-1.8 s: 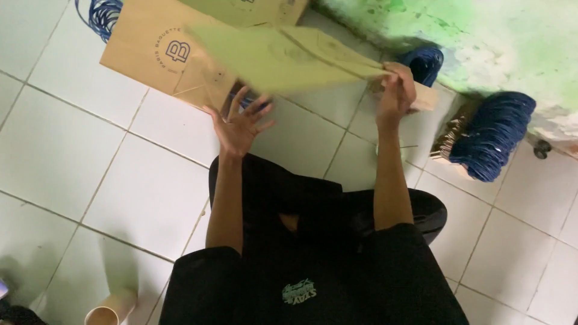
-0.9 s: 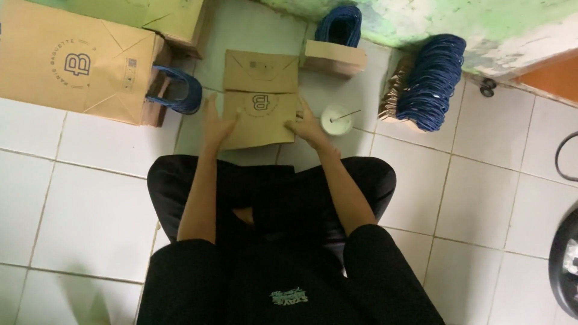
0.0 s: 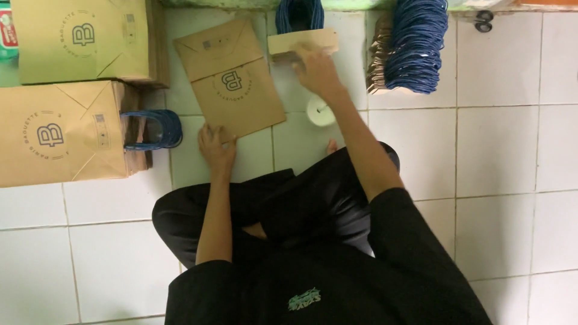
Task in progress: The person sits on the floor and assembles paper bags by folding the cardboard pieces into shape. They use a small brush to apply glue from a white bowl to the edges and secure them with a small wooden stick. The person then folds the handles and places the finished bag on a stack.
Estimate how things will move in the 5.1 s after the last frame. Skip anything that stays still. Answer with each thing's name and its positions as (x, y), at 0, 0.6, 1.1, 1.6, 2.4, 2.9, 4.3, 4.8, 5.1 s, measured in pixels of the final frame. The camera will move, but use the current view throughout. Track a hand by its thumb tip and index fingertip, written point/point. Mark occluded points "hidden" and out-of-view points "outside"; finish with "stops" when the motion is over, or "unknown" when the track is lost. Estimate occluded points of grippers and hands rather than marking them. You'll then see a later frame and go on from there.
blue cord handle on brown paper strip: hidden hidden hidden (242, 96) (248, 117) (242, 117) (243, 118) (234, 119) (214, 118)
left hand: (236, 134)/(221, 125) (238, 133)/(225, 124) (238, 134)/(226, 125) (234, 131)/(219, 118) (228, 130)/(220, 120) (225, 128)/(215, 121) (230, 129)/(216, 120) (220, 126)/(208, 120) (201, 127)/(186, 122)
right hand: (293, 65)/(291, 48) (303, 50)/(299, 31) (301, 48)/(299, 26) (261, 106)/(255, 88) (270, 112)/(270, 99) (264, 105)/(265, 95) (264, 122)/(261, 107) (253, 127)/(252, 110) (258, 127)/(260, 97)

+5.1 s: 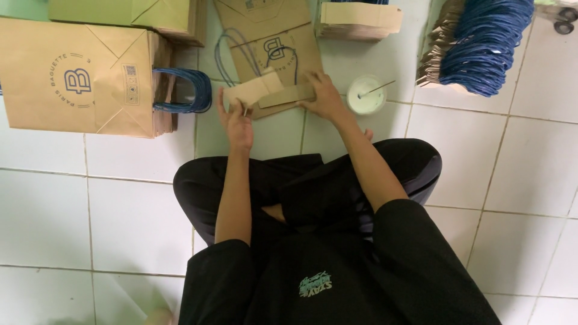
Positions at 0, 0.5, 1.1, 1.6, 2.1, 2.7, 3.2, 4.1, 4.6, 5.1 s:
blue cord handle on brown paper strip: (251, 89) (251, 88) (262, 90) (272, 97) (282, 94) (278, 89) (279, 92) (282, 97) (280, 92) (280, 86)
blue cord handle on brown paper strip: (253, 93) (253, 95) (264, 97) (274, 102) (283, 98) (278, 94) (279, 96) (280, 101) (280, 97) (280, 91)
blue cord handle on brown paper strip: (287, 95) (284, 98) (372, 10) (360, 10) stops
left hand: (237, 97)/(221, 89) (236, 103)/(223, 91) (243, 104)/(230, 89) (258, 106)/(246, 93) (266, 105)/(257, 97) (264, 104)/(251, 92) (265, 104)/(254, 96) (256, 102)/(261, 95) (257, 98)/(252, 91) (263, 104)/(256, 92)
right hand: (296, 106)/(303, 74) (301, 97)/(301, 92) (414, 1)/outside (337, 83)/(344, 50) (292, 92)/(302, 86) (296, 94)/(297, 74) (292, 98)/(293, 80) (295, 90)/(290, 86) (300, 81)/(299, 70) (301, 92)/(302, 71)

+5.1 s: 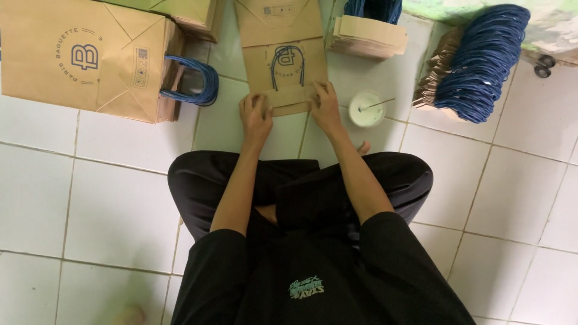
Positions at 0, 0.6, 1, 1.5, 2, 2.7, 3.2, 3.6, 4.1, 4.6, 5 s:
blue cord handle on brown paper strip: (289, 97) (293, 106) (294, 107) (297, 108) (299, 106) (298, 106) (301, 105) (297, 108) stops
thin glue applicator stick: (377, 104) (377, 104) (377, 104) (377, 104) (377, 104) (377, 104) (367, 100) (366, 101) (364, 100) (368, 95) (374, 96)
left hand: (271, 107)/(265, 95) (269, 115)/(270, 102) (276, 124)/(276, 106) (280, 125)/(277, 105) (283, 121)/(280, 108) (286, 124)/(278, 106) (301, 128)/(300, 111) (297, 122)/(298, 108) (327, 134)/(326, 118) (344, 114)/(336, 101) (349, 115)/(343, 103)
right hand: (309, 100)/(312, 81) (318, 104)/(316, 104) (322, 112)/(319, 102) (319, 124)/(319, 109) (323, 124)/(322, 106) (320, 112)/(335, 90) (376, 92)/(390, 93) (377, 101)/(383, 100) (373, 99)/(378, 97) (382, 91)/(385, 90) (379, 91)/(381, 94)

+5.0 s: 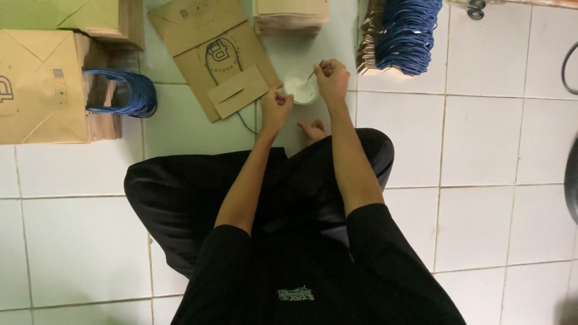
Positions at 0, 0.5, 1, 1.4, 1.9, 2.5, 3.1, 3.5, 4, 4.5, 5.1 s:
thin glue applicator stick: (314, 71) (313, 72) (312, 68) (240, 74) (227, 83) (239, 75) (232, 78) (219, 85) (218, 89) (229, 82) (227, 81)
left hand: (292, 95)/(285, 84) (293, 93)/(286, 83) (273, 108)/(268, 95) (215, 123)/(206, 105) (226, 123)/(220, 107) (225, 120)/(221, 110) (219, 115)/(223, 113) (218, 114)/(223, 113) (221, 113)/(214, 106) (221, 113)/(205, 96) (224, 115)/(219, 103)
right hand: (315, 64)/(319, 67) (320, 63)/(319, 61) (325, 54)/(326, 53) (254, 66)/(256, 62) (237, 73)/(241, 71) (251, 67)/(253, 65) (244, 72)/(247, 69) (230, 79)/(234, 77) (229, 83)/(235, 83) (244, 74)/(250, 76) (239, 76)/(247, 75)

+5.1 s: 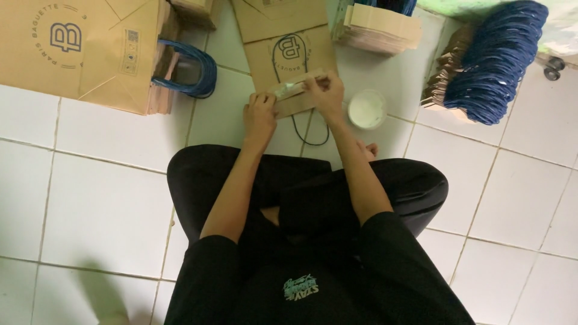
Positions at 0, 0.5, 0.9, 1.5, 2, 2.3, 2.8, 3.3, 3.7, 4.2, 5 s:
thin glue applicator stick: (300, 82) (305, 81) (327, 73) (325, 75) (333, 71) (323, 75) (358, 60) (380, 105) (378, 103) (369, 91) (323, 92)
left hand: (276, 111)/(275, 99) (275, 110)/(275, 104) (274, 109)/(274, 107) (271, 108)/(271, 110) (273, 108)/(271, 109) (273, 109)/(272, 108) (269, 106)/(268, 104) (272, 108)/(272, 105) (279, 120)/(272, 109) (281, 120)/(273, 107) (279, 119)/(273, 104)
right hand: (307, 78)/(315, 79) (315, 77)/(320, 77) (341, 69)/(344, 63) (334, 67)/(336, 64) (344, 65)/(344, 61) (333, 69)/(332, 66) (377, 55)/(380, 55) (387, 97)/(387, 98) (387, 94)/(389, 94) (386, 82)/(385, 80) (328, 84)/(330, 81)

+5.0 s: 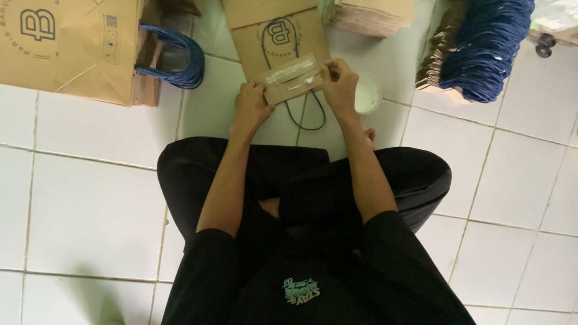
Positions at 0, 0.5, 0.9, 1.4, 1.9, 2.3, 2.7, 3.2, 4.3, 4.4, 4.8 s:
blue cord handle on brown paper strip: (295, 87) (294, 87) (289, 90) (286, 91) (292, 88) (284, 92) (285, 91) (287, 90) (295, 87) stops
thin glue applicator stick: (317, 75) (316, 75) (290, 87) (290, 86) (308, 76) (285, 88) (286, 88) (290, 88) (321, 74) (311, 78) (347, 66)
right hand: (322, 66)/(324, 63) (320, 68)/(323, 65) (292, 79)/(296, 78) (290, 80)/(296, 79) (312, 67)/(316, 68) (289, 82)/(293, 82) (290, 82)/(294, 80) (291, 80)/(297, 80) (329, 65)/(332, 65) (316, 71)/(318, 69) (362, 54)/(364, 56)

